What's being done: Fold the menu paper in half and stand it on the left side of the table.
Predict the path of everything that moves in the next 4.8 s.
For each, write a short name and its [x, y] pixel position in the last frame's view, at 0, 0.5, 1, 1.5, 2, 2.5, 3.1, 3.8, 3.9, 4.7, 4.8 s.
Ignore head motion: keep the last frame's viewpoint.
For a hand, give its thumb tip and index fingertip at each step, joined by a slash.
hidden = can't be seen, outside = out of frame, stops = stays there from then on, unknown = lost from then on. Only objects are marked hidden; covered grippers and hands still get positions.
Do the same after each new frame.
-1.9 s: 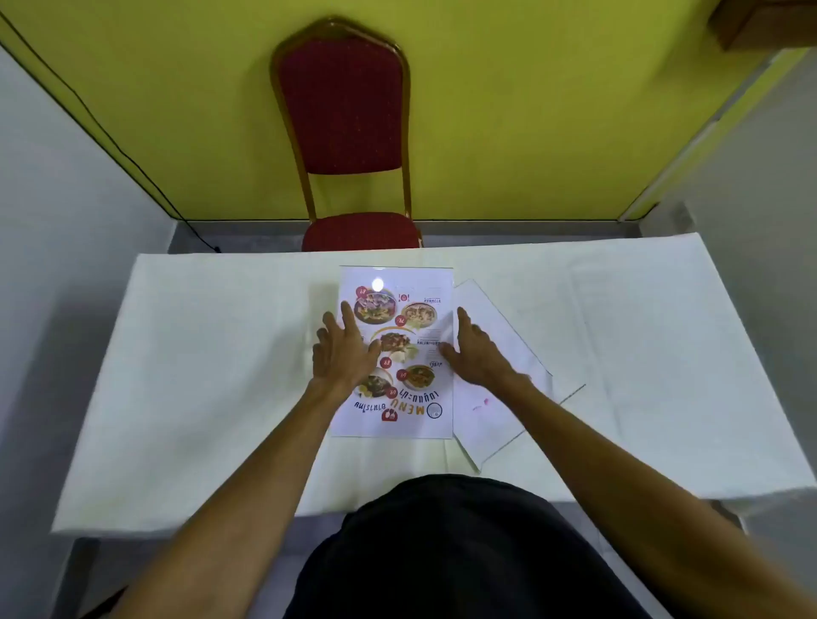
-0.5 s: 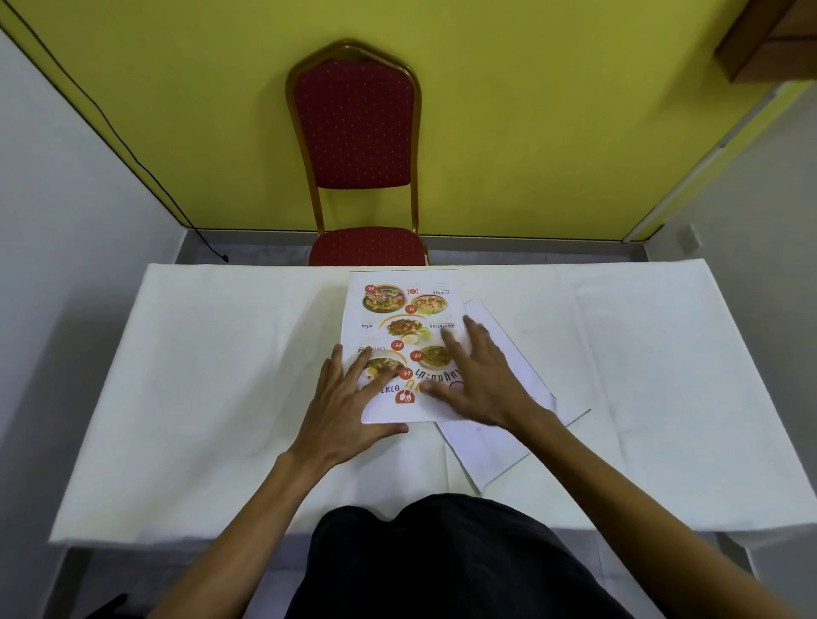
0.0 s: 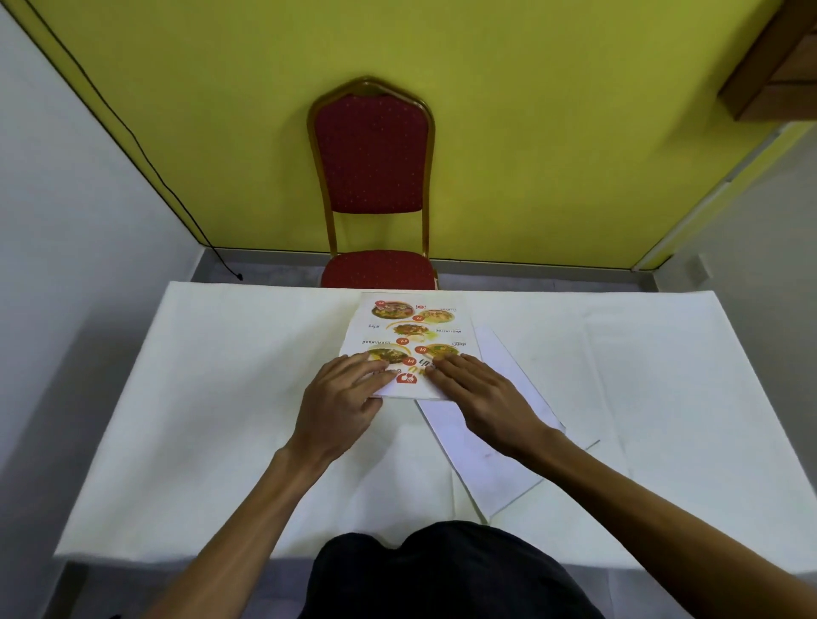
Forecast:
Thai food menu in clear stand: [408, 345] [348, 326] [339, 350] [347, 363] [344, 362] [335, 351] [343, 349] [335, 326] [337, 304] [361, 286] [362, 285]
left hand: [376, 388]/[389, 371] [294, 305]/[306, 280] [310, 331]/[316, 284] [381, 393]/[308, 324] [357, 396]/[307, 338] [287, 361]/[302, 301] [309, 344]/[248, 307] [309, 297]/[259, 263] [308, 279]/[250, 243] [332, 291]/[287, 232] [330, 294]/[279, 236]
right hand: [456, 383]/[431, 366] [391, 369]/[362, 333] [332, 404]/[342, 357] [356, 358]/[340, 321] [317, 330]/[305, 308] [344, 309]/[357, 294] [392, 307]/[399, 294] [375, 331]/[410, 272] [381, 299]/[414, 242] [423, 260]/[421, 213] [424, 260]/[421, 215]

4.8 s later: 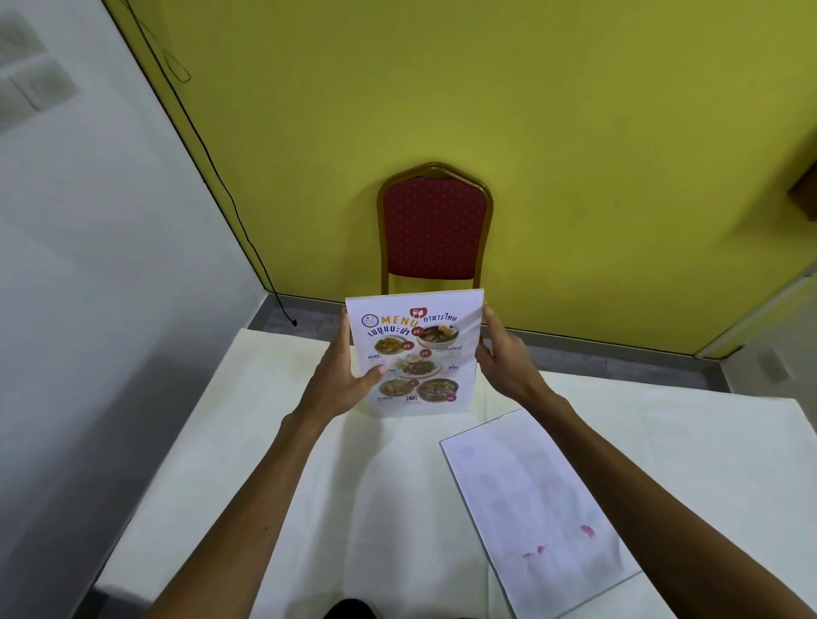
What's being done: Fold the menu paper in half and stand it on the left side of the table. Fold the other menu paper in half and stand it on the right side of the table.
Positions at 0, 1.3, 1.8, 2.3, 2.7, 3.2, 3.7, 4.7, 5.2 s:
Chinese food menu in clear stand: [536, 508] [536, 508] [536, 503] [535, 503] [545, 497] [620, 426] [616, 425] [589, 429] [572, 459]
left hand: [388, 366]/[351, 308] [503, 507]/[467, 455] [493, 463]/[440, 436] [494, 449]/[434, 442] [505, 434]/[452, 428] [582, 384]/[534, 338] [569, 413]/[543, 348] [534, 377]/[600, 352] [605, 488]/[556, 396]
right hand: [481, 342]/[481, 300] [532, 495]/[544, 459] [523, 436]/[545, 419] [517, 411]/[548, 416] [551, 393]/[563, 407] [701, 402]/[697, 405] [689, 436]/[707, 421] [574, 469]/[586, 437] [580, 395]/[561, 349]

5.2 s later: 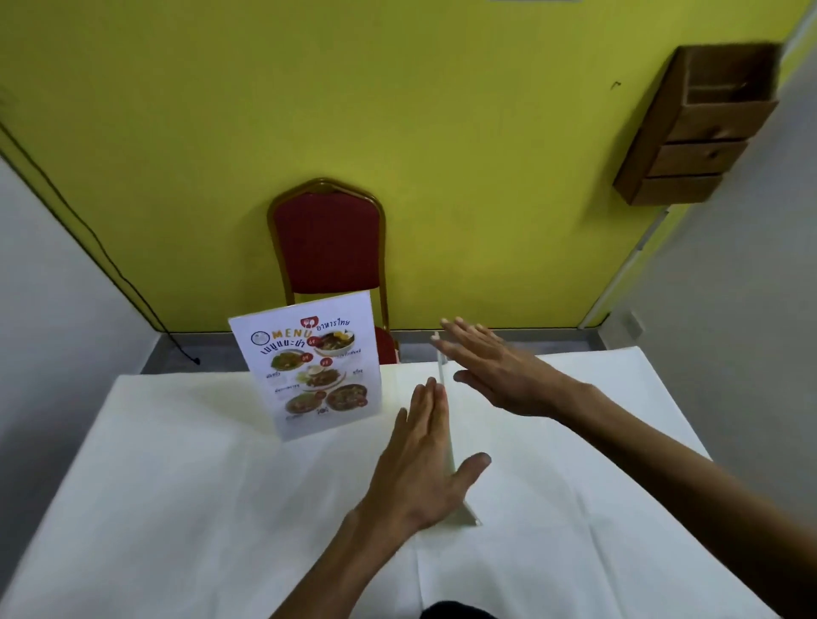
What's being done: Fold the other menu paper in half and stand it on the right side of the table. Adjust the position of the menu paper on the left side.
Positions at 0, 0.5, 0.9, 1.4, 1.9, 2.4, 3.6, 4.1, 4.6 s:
Chinese food menu in clear stand: [453, 428] [461, 433] [482, 467] [488, 473] [489, 397] [492, 360] [493, 371] stops
left hand: [483, 446]/[436, 376] [436, 431]/[443, 365] [447, 412]/[457, 363] [469, 458]/[421, 389] [487, 377]/[433, 321] [484, 333]/[452, 280] [417, 330]/[396, 271] [274, 347]/[232, 293] [290, 395]/[256, 357]
right hand: [458, 371]/[438, 333] [471, 367]/[481, 356] [526, 410]/[538, 410] [522, 423]/[576, 393] [531, 345]/[567, 332] [537, 309]/[572, 297] [454, 316]/[469, 273] [332, 317]/[358, 275] [347, 363]/[358, 341]

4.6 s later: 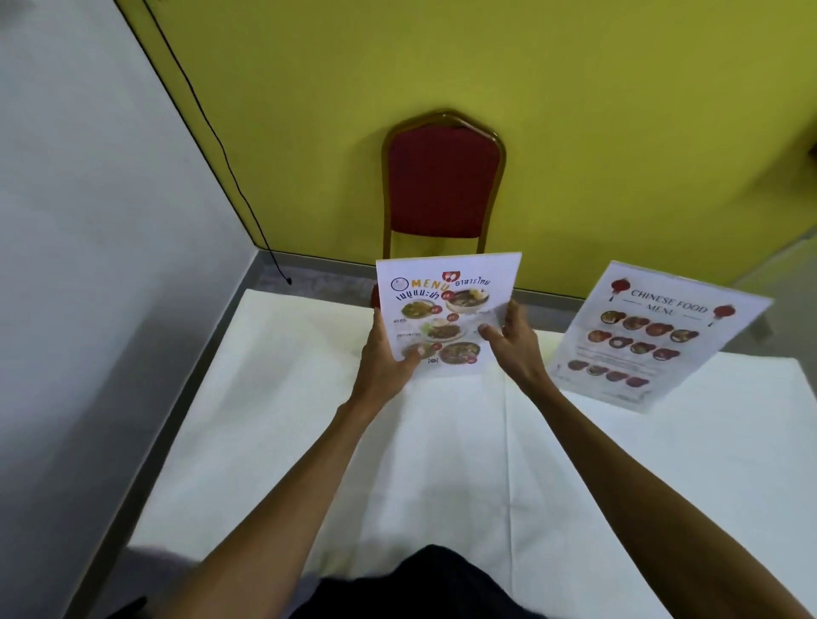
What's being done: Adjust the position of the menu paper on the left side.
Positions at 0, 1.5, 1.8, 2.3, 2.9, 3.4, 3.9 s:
Thai food menu in clear stand: [444, 320] [295, 290] [275, 295] [275, 289] [274, 293] [270, 301] [270, 301]
left hand: [424, 349]/[395, 305] [277, 356]/[255, 338] [263, 365]/[241, 342] [276, 367]/[245, 345] [276, 376]/[237, 352] [274, 383]/[231, 359] [329, 385]/[299, 362]
right hand: [482, 328]/[494, 306] [336, 345]/[347, 321] [317, 352]/[330, 325] [320, 340]/[327, 311] [324, 348]/[336, 312] [328, 343]/[349, 323] [404, 355]/[416, 343]

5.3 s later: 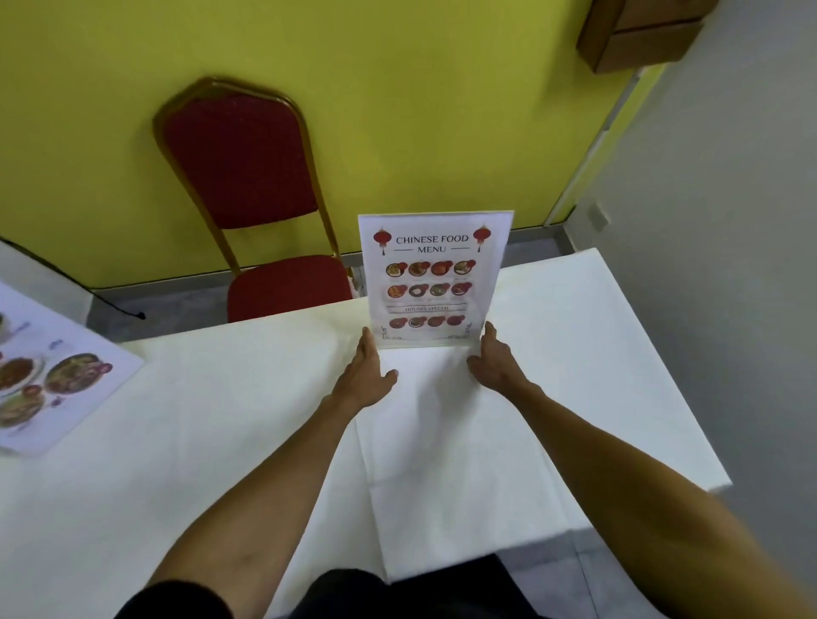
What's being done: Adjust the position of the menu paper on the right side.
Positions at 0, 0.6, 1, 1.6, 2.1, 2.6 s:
Chinese food menu in clear stand: [430, 286] [430, 285] [525, 234] [598, 248] [588, 240] [585, 243]
left hand: [399, 372]/[366, 329] [414, 351]/[381, 319] [489, 296]/[467, 262] [552, 306]/[535, 270] [550, 301]/[531, 263] [540, 310]/[518, 261]
right hand: [475, 359]/[484, 328] [458, 341]/[475, 320] [538, 299]/[560, 284] [599, 313]/[620, 299] [590, 309]/[619, 287] [594, 331]/[611, 306]

